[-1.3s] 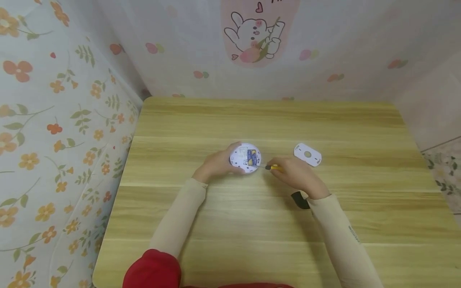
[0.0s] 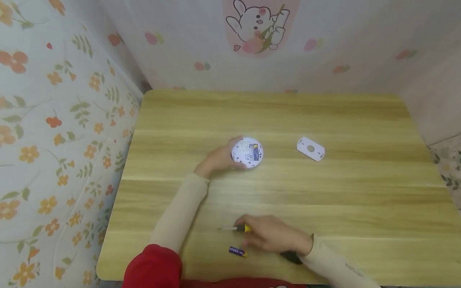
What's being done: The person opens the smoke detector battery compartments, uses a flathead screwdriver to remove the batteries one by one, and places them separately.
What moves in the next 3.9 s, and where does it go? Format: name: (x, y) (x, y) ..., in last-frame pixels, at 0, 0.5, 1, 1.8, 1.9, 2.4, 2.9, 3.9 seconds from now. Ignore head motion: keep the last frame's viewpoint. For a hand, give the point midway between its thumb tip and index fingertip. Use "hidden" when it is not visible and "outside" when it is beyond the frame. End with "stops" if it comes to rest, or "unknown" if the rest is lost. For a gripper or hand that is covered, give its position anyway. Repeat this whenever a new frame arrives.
yellow-handled flathead screwdriver: (246, 228) (249, 244) (284, 168) (294, 140) (298, 138) (279, 147) (283, 146) (290, 147)
blue and yellow battery: (238, 251) (245, 247) (280, 168) (274, 146) stops
right hand: (243, 234) (247, 249) (282, 172) (291, 137) (296, 135) (278, 149) (283, 148) (291, 147)

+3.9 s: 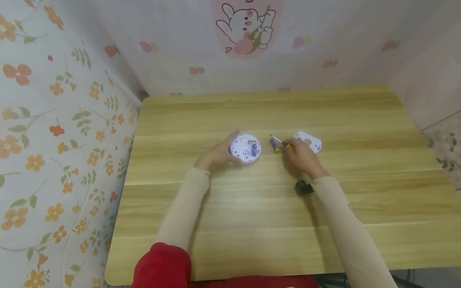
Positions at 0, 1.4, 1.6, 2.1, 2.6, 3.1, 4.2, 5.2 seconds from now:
yellow-handled flathead screwdriver: (287, 146) (276, 146) (275, 145) (273, 142) stops
right hand: (288, 145) (279, 147) (280, 147) (277, 147) (277, 145) stops

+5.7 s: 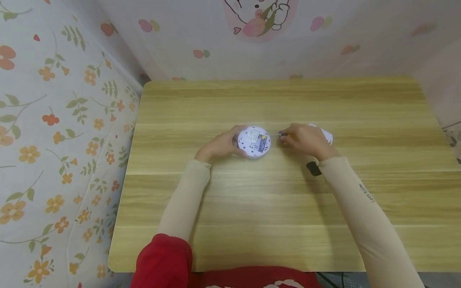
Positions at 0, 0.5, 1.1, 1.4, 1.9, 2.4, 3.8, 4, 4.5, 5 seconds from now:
yellow-handled flathead screwdriver: (284, 134) (282, 134) (284, 137) (284, 136) (279, 139) (279, 140) (278, 167) (278, 168) (293, 166) (293, 167)
blue and yellow battery: (262, 144) (262, 144) (262, 144) (262, 144) (251, 119) (219, 89) stops
left hand: (249, 140) (250, 140) (250, 140) (250, 140) (250, 140) (250, 140) (253, 148) (252, 149) stops
right hand: (285, 137) (286, 138) (284, 138) (287, 139) (284, 142) (281, 143) (269, 163) (269, 164) (285, 162) (284, 165)

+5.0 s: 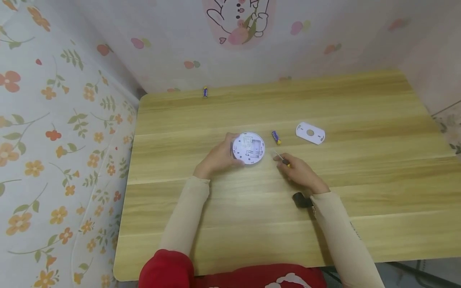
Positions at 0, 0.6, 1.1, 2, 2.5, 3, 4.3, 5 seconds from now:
yellow-handled flathead screwdriver: (288, 164) (287, 164) (287, 164) (301, 147) (306, 154) stops
white oblong cover plate: (310, 133) (310, 133) (310, 133) (310, 133) (310, 133) (309, 132) (310, 132) (296, 126)
right hand: (279, 163) (279, 162) (279, 162) (303, 145) (309, 136) (323, 128) (318, 137) (305, 131)

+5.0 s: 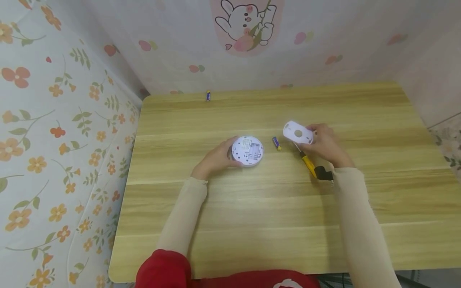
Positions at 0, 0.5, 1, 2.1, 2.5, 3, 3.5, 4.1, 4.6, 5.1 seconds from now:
white oblong cover plate: (298, 133) (273, 140) (260, 148) (252, 151) (252, 150) (251, 150) (249, 148) stops
right hand: (306, 138) (282, 143) (269, 149) (259, 150) (260, 149) (259, 150) (256, 149) stops

